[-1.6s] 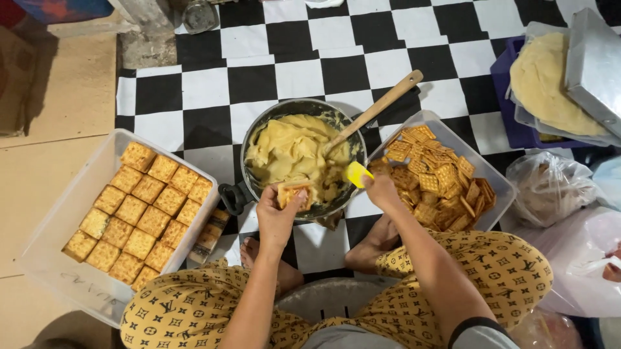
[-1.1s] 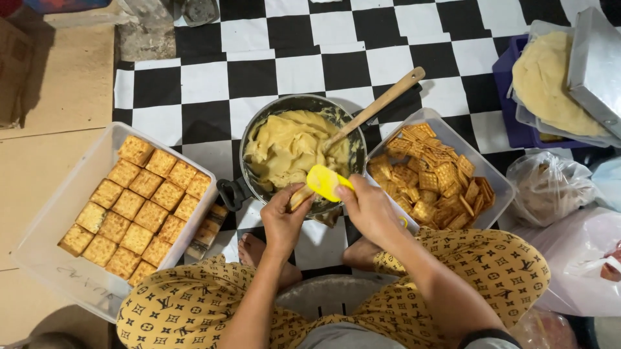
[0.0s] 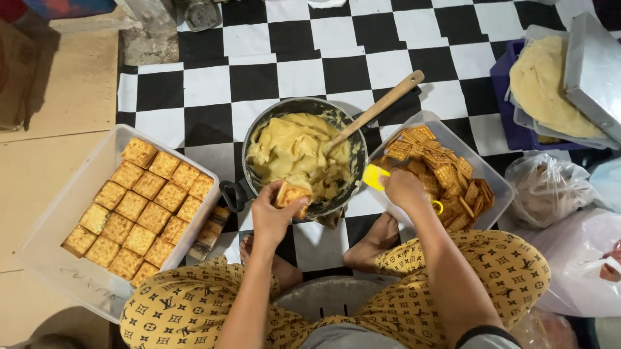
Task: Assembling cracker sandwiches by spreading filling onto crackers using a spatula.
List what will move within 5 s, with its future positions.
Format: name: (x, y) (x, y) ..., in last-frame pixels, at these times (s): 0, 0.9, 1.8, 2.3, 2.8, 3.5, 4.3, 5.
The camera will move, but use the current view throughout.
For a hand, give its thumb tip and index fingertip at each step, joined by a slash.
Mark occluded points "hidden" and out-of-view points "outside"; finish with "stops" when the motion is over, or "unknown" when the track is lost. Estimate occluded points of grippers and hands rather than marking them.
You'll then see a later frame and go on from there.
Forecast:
yellow spatula: (381, 180) (340, 192) (330, 197) (361, 177) (351, 180) (342, 185) (345, 189) (352, 173)
left hand: (310, 201)/(286, 185) (314, 203)/(304, 190) (308, 202)/(299, 188) (311, 198)/(298, 188) (315, 203)/(301, 191) (315, 201)/(302, 189) (311, 197)/(301, 185) (317, 199)/(306, 188)
right hand: (382, 180)/(392, 183) (338, 189)/(347, 195) (328, 196)/(339, 202) (360, 176)/(367, 184) (351, 178)/(359, 183) (343, 186)/(351, 191) (343, 188)/(354, 193) (350, 174)/(360, 177)

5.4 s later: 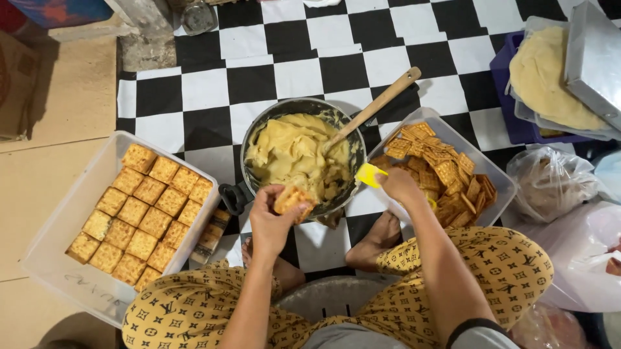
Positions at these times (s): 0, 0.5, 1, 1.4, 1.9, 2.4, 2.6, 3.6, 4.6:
yellow spatula: (376, 178) (333, 197) (345, 184) (366, 173) (330, 189) (362, 166) (356, 169) (343, 182) (324, 205)
left hand: (307, 206)/(282, 188) (308, 204)/(297, 189) (309, 204)/(297, 191) (304, 205)/(285, 190) (305, 198)/(300, 194) (292, 197)/(273, 190) (303, 205)/(287, 193) (307, 203)/(296, 193) (301, 204)/(295, 191)
right hand: (380, 177)/(387, 182) (333, 196)/(343, 198) (347, 184)/(355, 188) (369, 173)/(374, 180) (332, 192)/(340, 192) (361, 166)/(369, 173) (356, 169)/(363, 174) (342, 183)/(354, 188) (326, 205)/(338, 209)

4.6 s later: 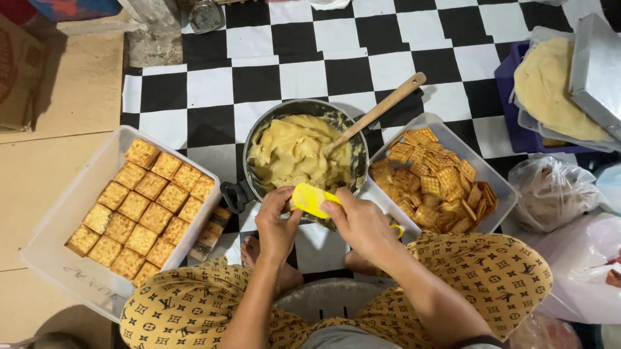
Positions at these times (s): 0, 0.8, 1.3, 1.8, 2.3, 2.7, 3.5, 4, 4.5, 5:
yellow spatula: (324, 205) (314, 196) (373, 175) (342, 173) (350, 169) (354, 170) (461, 117) (502, 119) (392, 147) (339, 177)
filled cracker sandwich: (291, 204) (286, 206) (105, 204) (103, 202) (101, 201) (91, 207) (116, 171) stops
square cracker: hidden hidden hidden hidden hidden hidden hidden hidden (362, 206) (234, 206)
left hand: (302, 203)/(296, 190) (293, 209)/(286, 197) (98, 203)/(99, 210) (109, 186)/(108, 196) (105, 186)/(115, 194) (122, 173)/(101, 187) (359, 168)/(368, 157) (392, 184)/(392, 190) (359, 208)/(348, 207) (232, 214)/(221, 212)
right hand: (326, 204)/(338, 209) (315, 201)/(330, 198) (379, 184)/(388, 183) (347, 177)/(354, 176) (356, 172)/(366, 173) (361, 176)/(370, 174) (469, 121)/(460, 123) (514, 138)/(504, 127) (403, 153)/(397, 147) (353, 205)/(346, 187)

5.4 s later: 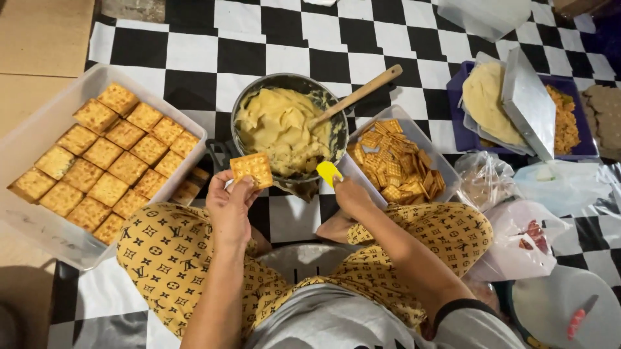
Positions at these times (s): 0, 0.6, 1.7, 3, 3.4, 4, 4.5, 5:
yellow spatula: (332, 175) (331, 163) (329, 166) (334, 122) (345, 147) (308, 149) (307, 150) (321, 162)
square cracker: (251, 172) (247, 172) (244, 174) (264, 175) (244, 171) (227, 172) (219, 170) (231, 173)
left hand: (248, 178)/(236, 174) (244, 173)/(233, 176) (241, 171)/(230, 175) (261, 178)/(254, 176) (242, 177)/(235, 173) (221, 168)/(214, 171) (213, 170)/(211, 165) (227, 176)/(224, 168)
right hand: (336, 186)/(335, 184) (334, 172)/(335, 180) (338, 189)/(335, 167) (345, 121)/(348, 118) (359, 148)/(364, 150) (314, 157)/(316, 166) (322, 164)/(322, 160) (328, 156)/(328, 158)

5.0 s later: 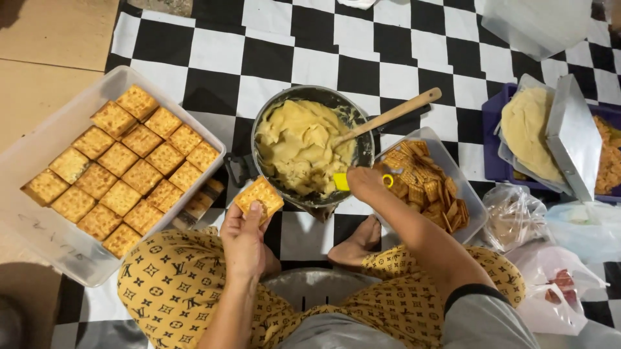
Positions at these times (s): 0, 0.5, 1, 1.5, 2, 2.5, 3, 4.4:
yellow spatula: (346, 181) (327, 184) (310, 185) (292, 173) (351, 160) (355, 177) (371, 181) (355, 178)
square cracker: (259, 200) (257, 204) (258, 201) (246, 198) (302, 178) (330, 176) (315, 173) (315, 177)
left hand: (255, 204)/(251, 193) (251, 209)/(255, 199) (252, 208)/(256, 195) (239, 205)/(244, 194) (293, 180)/(295, 168) (307, 172)/(316, 164) (293, 172)/(304, 164) (292, 170)/(297, 179)
right hand: (355, 176)/(354, 177) (331, 186)/(337, 186) (316, 185)/(320, 187) (286, 173)/(293, 181) (354, 169)/(347, 164) (364, 189)/(357, 174) (392, 190)/(377, 178) (415, 159)/(414, 164)

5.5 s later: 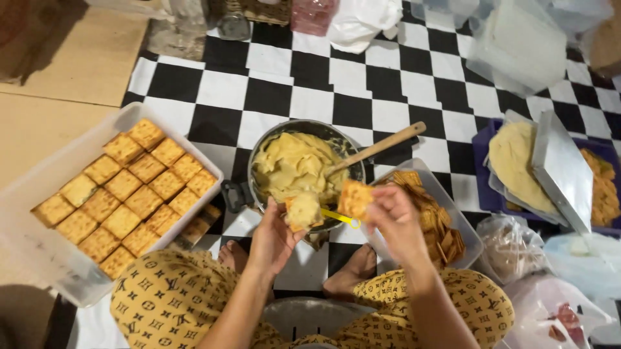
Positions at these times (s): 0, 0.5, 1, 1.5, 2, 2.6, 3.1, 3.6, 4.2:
square cracker: (303, 212) (301, 215) (309, 228) (314, 229) (317, 224) (319, 226) (317, 225) (301, 221) (267, 212)
square cracker: (356, 200) (320, 218) (317, 224) (318, 225) (321, 219) (322, 222) (319, 221) (304, 217) (269, 208)
left hand: (267, 199)/(295, 202) (304, 220)/(296, 211) (321, 232)/(304, 213) (320, 233)/(306, 211) (322, 227)/(309, 214) (322, 227)/(311, 214) (321, 226)/(309, 214) (304, 214)/(297, 209) (263, 212)/(260, 208)
right hand: (372, 206)/(372, 194) (327, 220)/(331, 211) (325, 229)/(326, 204) (321, 234)/(329, 211) (325, 230)/(329, 211) (327, 226)/(331, 212) (328, 226)/(330, 213) (342, 211)/(339, 197) (330, 205)/(344, 198)

